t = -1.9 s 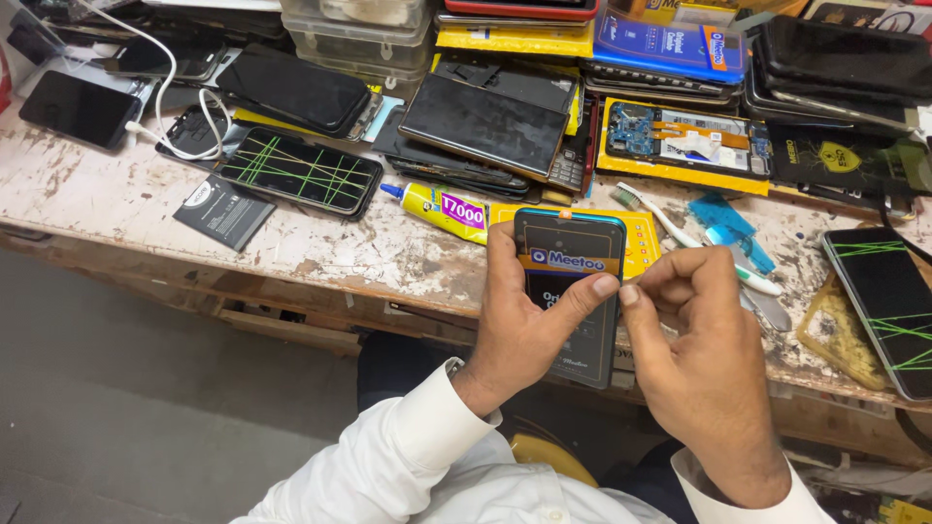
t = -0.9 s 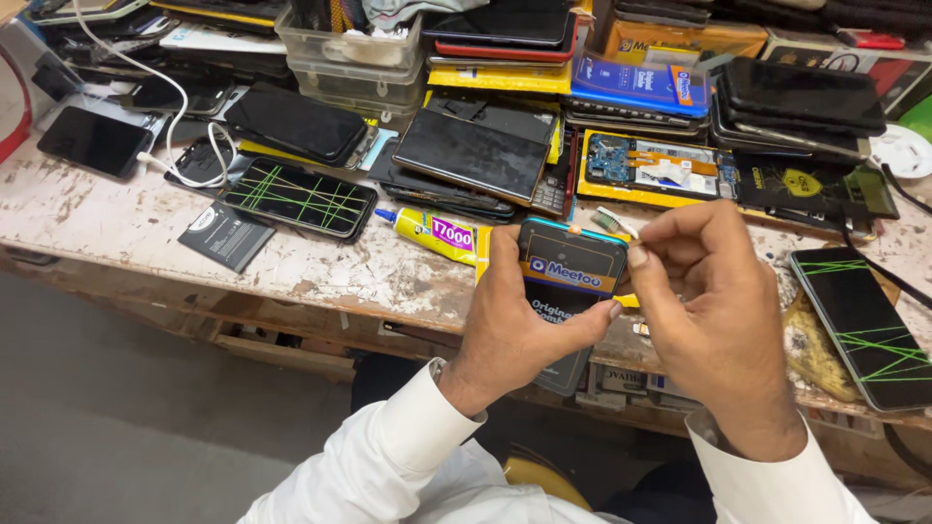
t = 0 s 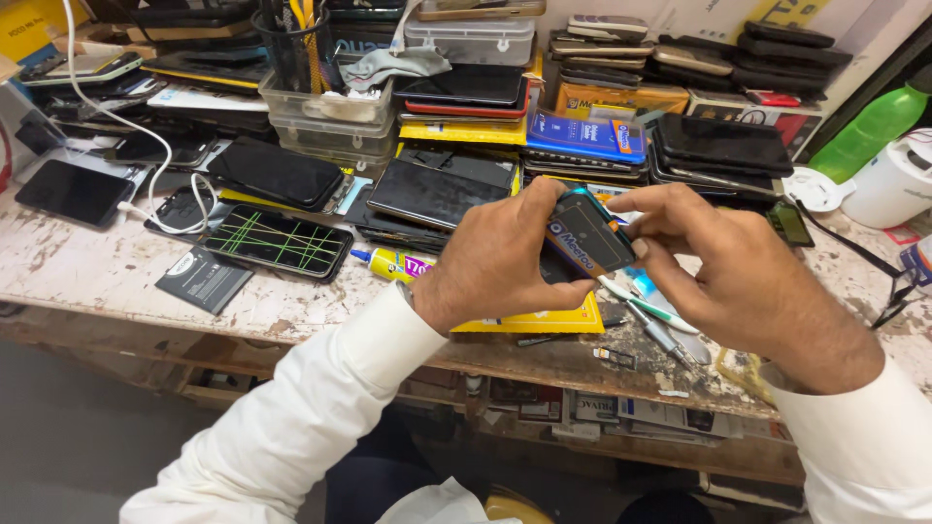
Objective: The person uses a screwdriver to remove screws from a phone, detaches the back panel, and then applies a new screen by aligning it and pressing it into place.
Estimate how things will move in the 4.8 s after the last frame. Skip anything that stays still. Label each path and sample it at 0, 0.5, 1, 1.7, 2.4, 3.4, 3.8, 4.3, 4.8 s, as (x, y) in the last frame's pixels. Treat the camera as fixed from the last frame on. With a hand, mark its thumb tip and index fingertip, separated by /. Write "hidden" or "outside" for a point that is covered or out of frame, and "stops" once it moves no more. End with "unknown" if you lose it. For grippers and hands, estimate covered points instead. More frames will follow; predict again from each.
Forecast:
black smartphone body with labelled screen film: (565, 247) (574, 267) (566, 213) (503, 239) (493, 233) (484, 236) (485, 233) (516, 246) (520, 221)
teal phone back cover with black interior: (568, 245) (577, 264) (572, 202) (509, 230) (502, 225) (491, 229) (493, 228) (522, 242) (524, 218)
left hand: (591, 284)/(562, 198) (589, 308)/(578, 227) (561, 240)/(468, 112) (479, 206)/(461, 192) (471, 205)/(454, 193) (468, 215)/(447, 193) (490, 211)/(478, 205) (546, 234)/(534, 204) (574, 245)/(494, 184)
right hand: (640, 249)/(627, 205) (630, 245)/(605, 200) (655, 235)/(655, 202) (589, 268)/(593, 256) (572, 292)/(594, 274) (573, 280)/(593, 267) (562, 276)/(569, 243) (553, 199)/(549, 164) (563, 187)/(573, 120)

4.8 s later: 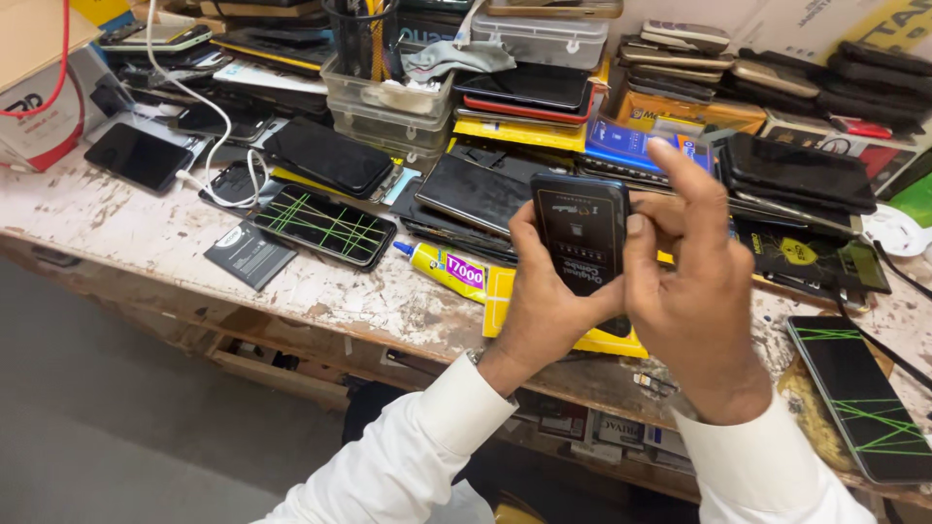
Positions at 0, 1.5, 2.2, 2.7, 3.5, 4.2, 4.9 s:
black smartphone body with labelled screen film: (582, 247) (547, 224) (550, 240) (618, 275) (598, 256) (561, 269) (571, 272)
teal phone back cover with black interior: (587, 245) (557, 219) (562, 240) (621, 268) (604, 246) (567, 259) (580, 269)
left hand: (635, 279)/(553, 201) (568, 235)/(526, 182) (568, 252)/(528, 191) (608, 314)/(622, 221) (600, 281)/(574, 199) (564, 254)/(536, 231) (584, 264)/(563, 236)
right hand: (640, 220)/(669, 150) (598, 308)/(589, 268) (609, 294)/(598, 259) (690, 279)/(658, 216) (714, 312)/(720, 290) (642, 316)/(670, 306) (615, 289)/(623, 254)

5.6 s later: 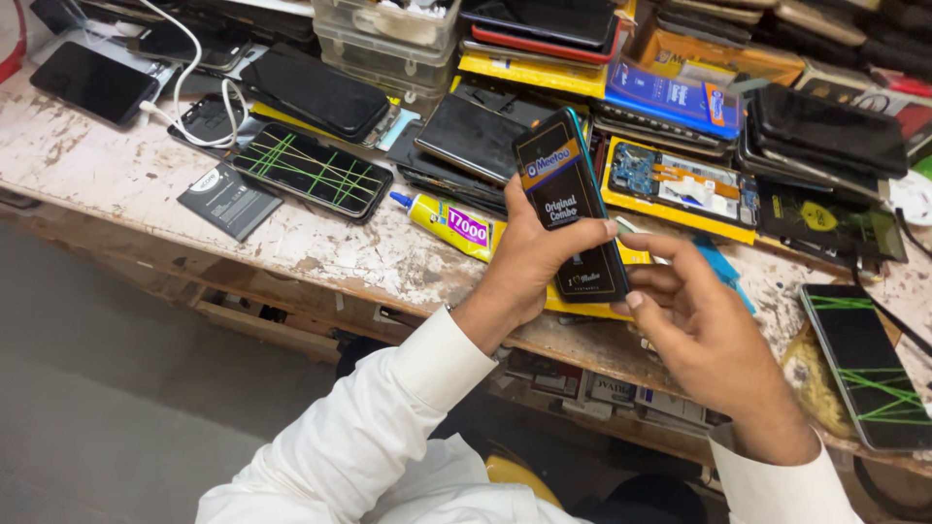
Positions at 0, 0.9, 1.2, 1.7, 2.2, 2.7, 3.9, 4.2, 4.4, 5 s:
black smartphone body with labelled screen film: (569, 208) (577, 204) (569, 205) (550, 216) (536, 256) (538, 249) (528, 261) (556, 266) (550, 275) (555, 277)
teal phone back cover with black interior: (580, 205) (608, 208) (615, 215) (597, 229) (575, 265) (577, 266) (717, 257) (722, 266) (695, 280) (641, 331)
left hand: (607, 228)/(554, 168) (611, 217)/(578, 163) (603, 215)/(584, 171) (564, 213)/(579, 188) (546, 268)/(538, 212) (540, 254)/(538, 213) (537, 233)/(548, 217) (581, 264)/(588, 235) (573, 284)/(579, 231) (548, 241)/(587, 222)
right hand: (632, 298)/(627, 243) (636, 290)/(633, 237) (638, 294)/(635, 241) (642, 302)/(635, 249) (615, 320)/(612, 279) (614, 311)/(611, 271) (753, 319)/(774, 277) (759, 326)/(778, 286) (746, 344)/(757, 301) (709, 377)/(696, 326)

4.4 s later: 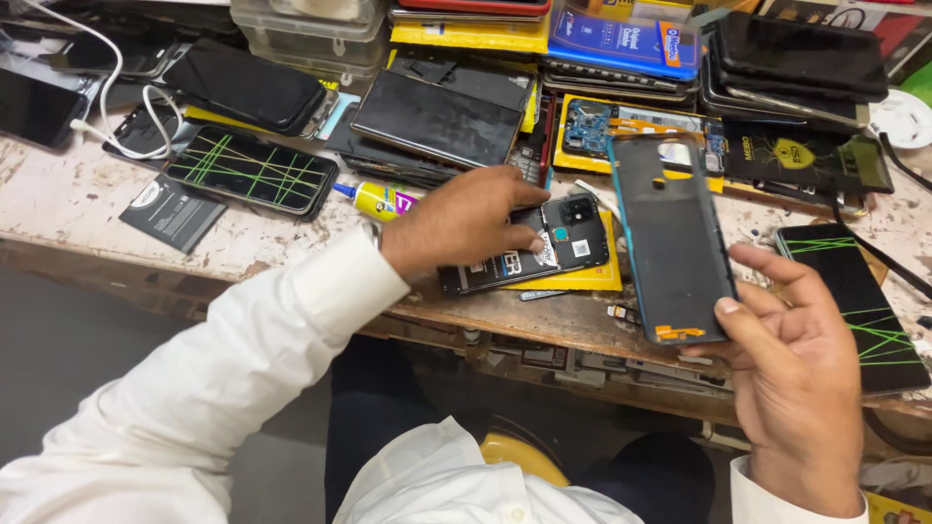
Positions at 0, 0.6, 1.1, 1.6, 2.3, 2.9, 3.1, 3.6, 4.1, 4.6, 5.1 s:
teal phone back cover with black interior: (671, 239) (610, 302) (588, 324) (556, 296) (548, 309) (570, 333) (572, 336) (587, 342) stops
left hand: (540, 256)/(545, 196) (495, 214)/(543, 187) (521, 319)/(527, 205) (511, 342)/(470, 219) (510, 365)/(460, 239) (513, 344)/(485, 243) (521, 353)/(488, 252) (534, 361)/(501, 260) (540, 352)/(505, 258) stops
right hand: (729, 304)/(741, 256) (688, 344)/(674, 289) (684, 357)/(666, 312) (592, 383)/(594, 346) (582, 386)/(591, 374) (611, 306)/(619, 294) (577, 288)/(587, 279) (576, 296)/(593, 283) (566, 293)/(579, 272) stops

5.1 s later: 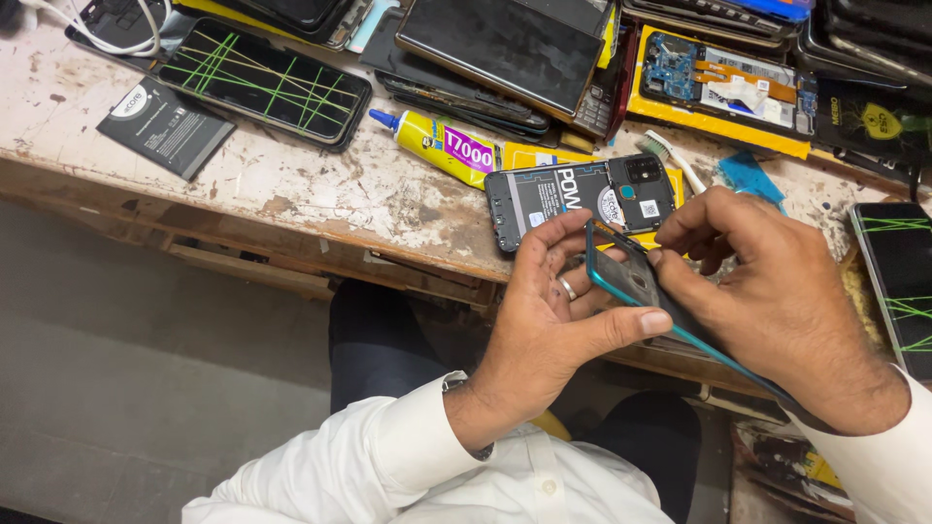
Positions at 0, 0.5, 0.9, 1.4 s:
right hand: (662, 261)/(673, 237) (655, 266)/(669, 243) (678, 250)/(678, 229) (655, 264)/(659, 237)

